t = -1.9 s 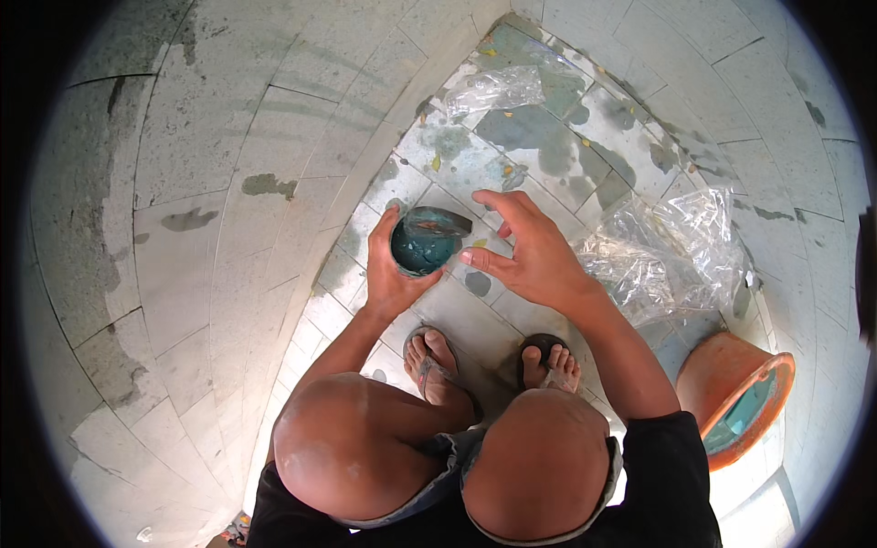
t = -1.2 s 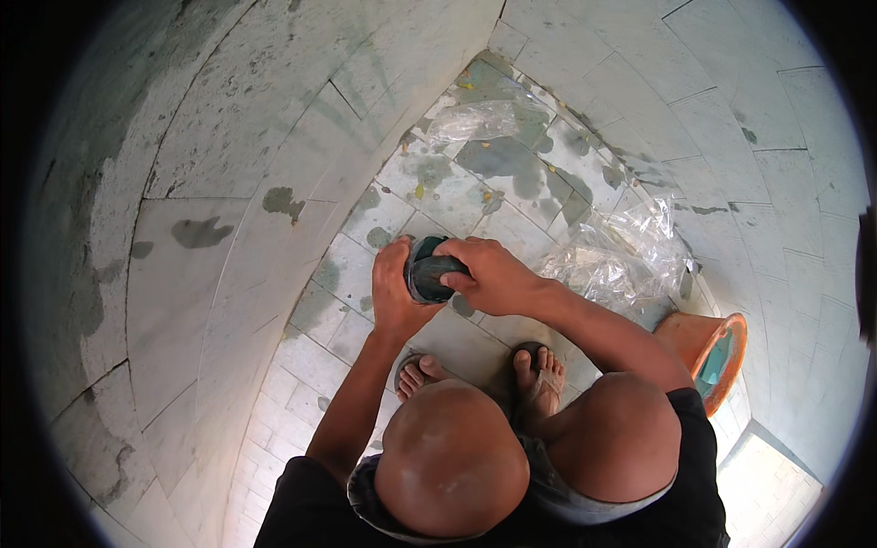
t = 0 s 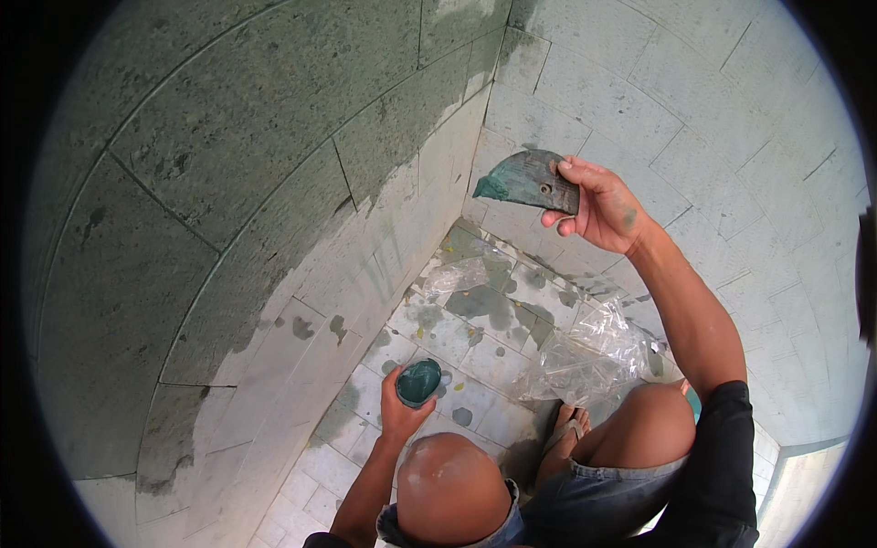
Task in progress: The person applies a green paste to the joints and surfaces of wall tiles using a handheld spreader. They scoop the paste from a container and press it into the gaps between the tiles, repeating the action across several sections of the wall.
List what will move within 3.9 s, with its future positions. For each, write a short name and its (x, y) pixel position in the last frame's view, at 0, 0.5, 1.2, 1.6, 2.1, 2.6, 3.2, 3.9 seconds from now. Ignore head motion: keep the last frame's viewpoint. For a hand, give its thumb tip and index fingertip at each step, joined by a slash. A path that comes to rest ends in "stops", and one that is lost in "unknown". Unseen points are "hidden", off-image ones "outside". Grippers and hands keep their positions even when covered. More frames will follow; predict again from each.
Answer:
plastic cup of green paste: (418, 382) (365, 384) (486, 274) (475, 294) (486, 293) (476, 293) (472, 298) hidden
dark curved rubber spreader: (530, 182) (507, 82) (493, 105) (492, 52) (512, 57) (476, 77) (482, 73) (430, 115)
left hand: (434, 400)/(399, 368) (403, 407)/(331, 359) (541, 303)/(395, 240) (525, 325)/(396, 257) (535, 329)/(412, 254) (526, 328)/(406, 256) (522, 336)/(405, 258) unknown
right hand: (562, 162)/(547, 171) (546, 86)/(522, 81) (508, 115)/(494, 102) (470, 66)/(502, 47) (508, 75)/(507, 55) (475, 111)/(483, 72) (482, 101)/(489, 74) (409, 154)/(432, 100)

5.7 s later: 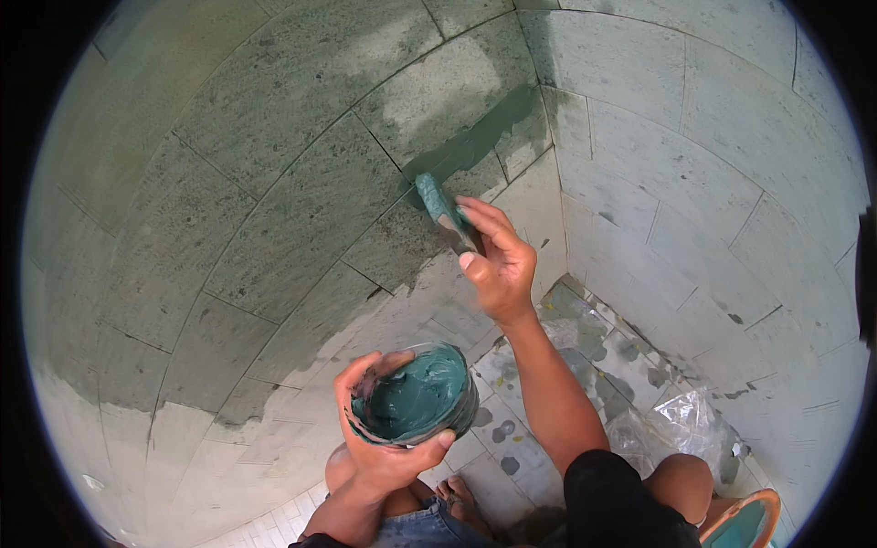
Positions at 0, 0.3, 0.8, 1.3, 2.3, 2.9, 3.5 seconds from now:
plastic cup of green paste: (414, 396) (416, 395) (420, 394) (428, 393) stops
dark curved rubber spreader: (447, 216) (511, 177) (524, 166) (515, 197) (535, 203) (537, 208) (534, 201)
right hand: (461, 255)/(466, 206) (505, 211)/(521, 173) (522, 200)/(537, 161) (514, 232)/(523, 190) (527, 234)/(539, 195) (531, 227)/(538, 197) (530, 220)/(536, 192)

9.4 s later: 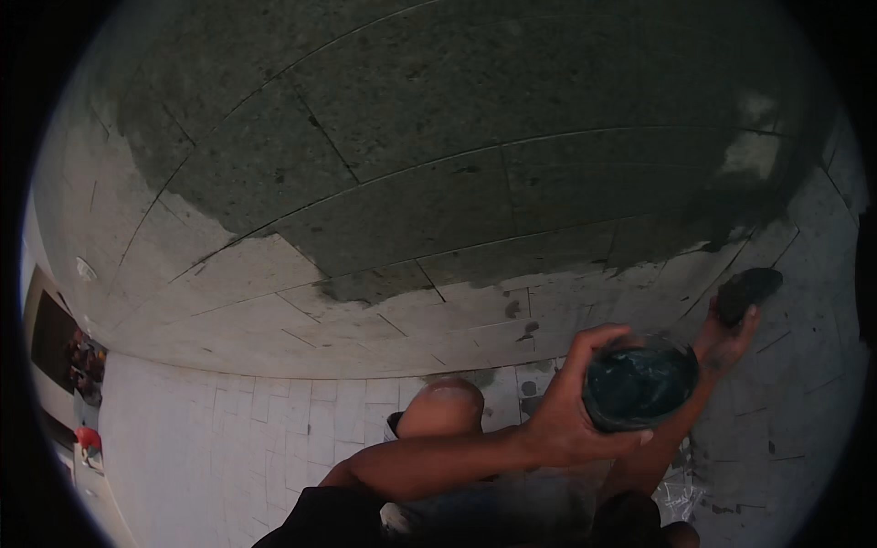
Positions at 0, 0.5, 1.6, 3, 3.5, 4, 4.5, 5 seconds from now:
plastic cup of green paste: (640, 385) (637, 401) (646, 410) (649, 409) (642, 398) (636, 387) (638, 375) (632, 381)
dark curved rubber spreader: (745, 293) (741, 292) (693, 285) (716, 299) (702, 286) (745, 275) (756, 354) (676, 403)
left hand: (643, 438)/(622, 328) (639, 455)/(622, 338) (650, 458)/(627, 347) (650, 461)/(632, 343) (646, 449)/(621, 332) (641, 437)/(609, 320) (637, 408)/(639, 322) (619, 395)/(646, 358)
right hand: (755, 311)/(753, 289) (745, 306)/(749, 290) (684, 285)/(702, 283) (704, 303)/(729, 294) (693, 295)/(714, 282) (736, 281)/(756, 271) (752, 377)/(760, 347) (665, 426)/(690, 389)

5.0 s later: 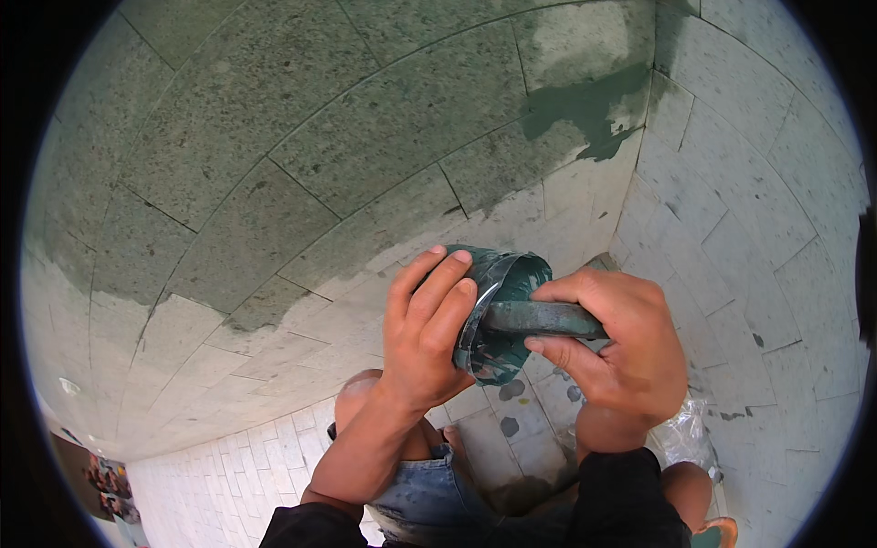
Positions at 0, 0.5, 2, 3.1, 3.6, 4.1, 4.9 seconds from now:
plastic cup of green paste: (491, 312) (484, 291) (494, 305) (500, 308) (501, 307) (481, 300) (452, 316)
dark curved rubber spreader: (539, 319) (553, 300) (645, 164) (634, 161) (642, 172) (570, 209) (540, 200)
left hand: (499, 330)/(475, 283) (508, 321)/(446, 252) (505, 341)/(462, 261) (513, 345)/(472, 262) (513, 344)/(473, 261) (506, 342)/(447, 254) (483, 359)/(412, 266)
right hand: (539, 348)/(546, 300) (558, 324)/(551, 280) (634, 179)/(655, 161) (623, 183)/(648, 161) (627, 186)/(646, 168) (561, 230)/(582, 205) (514, 227)/(546, 202)

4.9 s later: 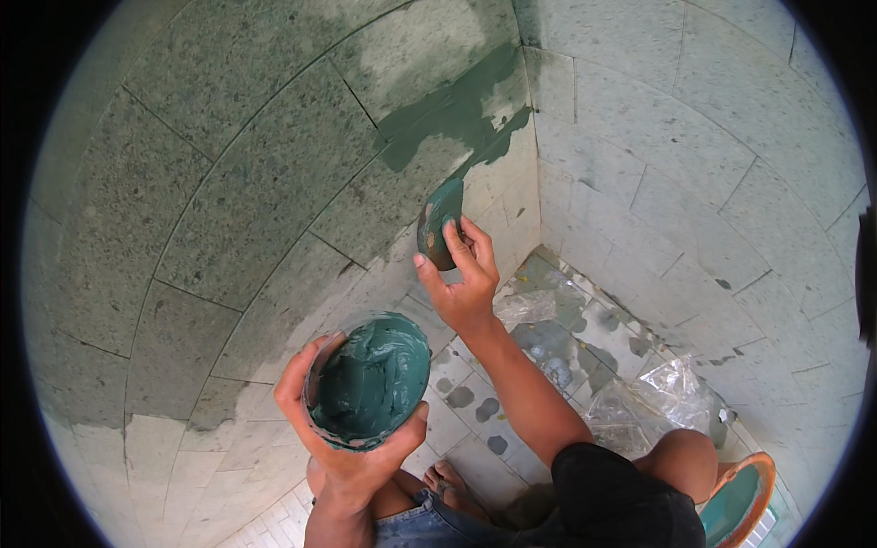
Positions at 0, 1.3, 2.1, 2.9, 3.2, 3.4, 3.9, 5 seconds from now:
plastic cup of green paste: (367, 381) (355, 387) (303, 398) (327, 378) (384, 392) (383, 396) (383, 385) (279, 417)
dark curved rubber spreader: (440, 225) (426, 269) (410, 259) (485, 256) (443, 376) (436, 385) (429, 385) (363, 312)
left hand: (417, 411)/(309, 346) (411, 417)/(295, 350) (359, 417)/(240, 364) (370, 399)/(273, 352) (398, 404)/(341, 362) (400, 403)/(352, 372) (391, 402)/(348, 359) (331, 439)/(223, 385)
right hand: (422, 260)/(447, 224) (424, 300)/(440, 257) (398, 296)/(418, 254) (551, 245)/(476, 243) (460, 390)/(455, 360) (432, 395)/(453, 367) (433, 334)/(460, 372) (349, 354)/(375, 316)

